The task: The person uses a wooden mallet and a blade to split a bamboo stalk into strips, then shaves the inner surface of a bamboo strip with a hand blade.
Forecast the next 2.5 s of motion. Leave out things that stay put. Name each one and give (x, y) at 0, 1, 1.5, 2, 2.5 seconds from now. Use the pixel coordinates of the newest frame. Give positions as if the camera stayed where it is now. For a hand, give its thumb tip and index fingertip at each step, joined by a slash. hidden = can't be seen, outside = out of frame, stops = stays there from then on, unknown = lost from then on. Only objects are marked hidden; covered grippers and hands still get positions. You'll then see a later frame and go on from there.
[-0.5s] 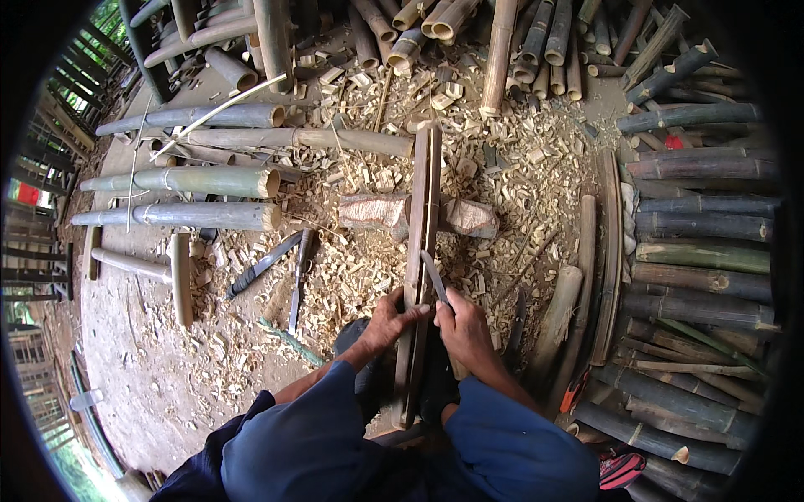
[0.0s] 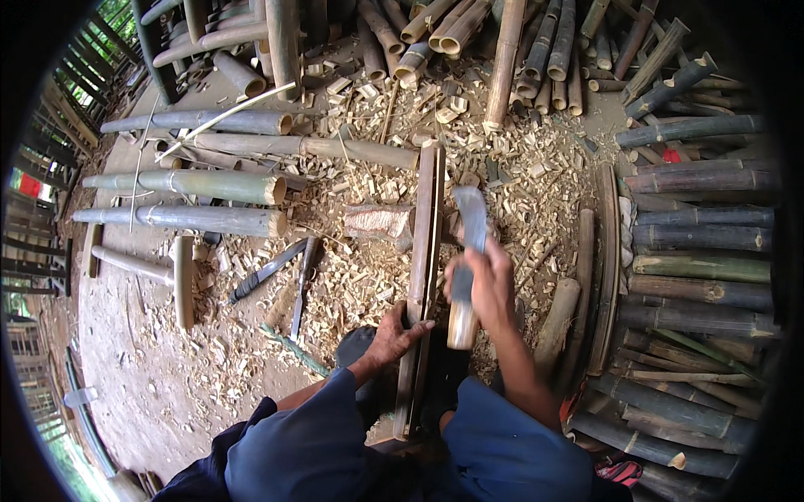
split brown bamboo stalk: (421, 284) (423, 283) (488, 136) (401, 230) (427, 261)
broad blade with wooden handle: (467, 266) (503, 267) (509, 312) (505, 318) (505, 318)
left hand: (429, 325)/(417, 309) (438, 315)/(408, 289) (463, 162)/(478, 127) (401, 261)/(420, 255) (420, 276)/(450, 264)
right hand: (472, 243)/(459, 238) (505, 250)/(500, 234) (493, 321)/(520, 301) (546, 404)/(554, 402) (529, 375)/(540, 370)

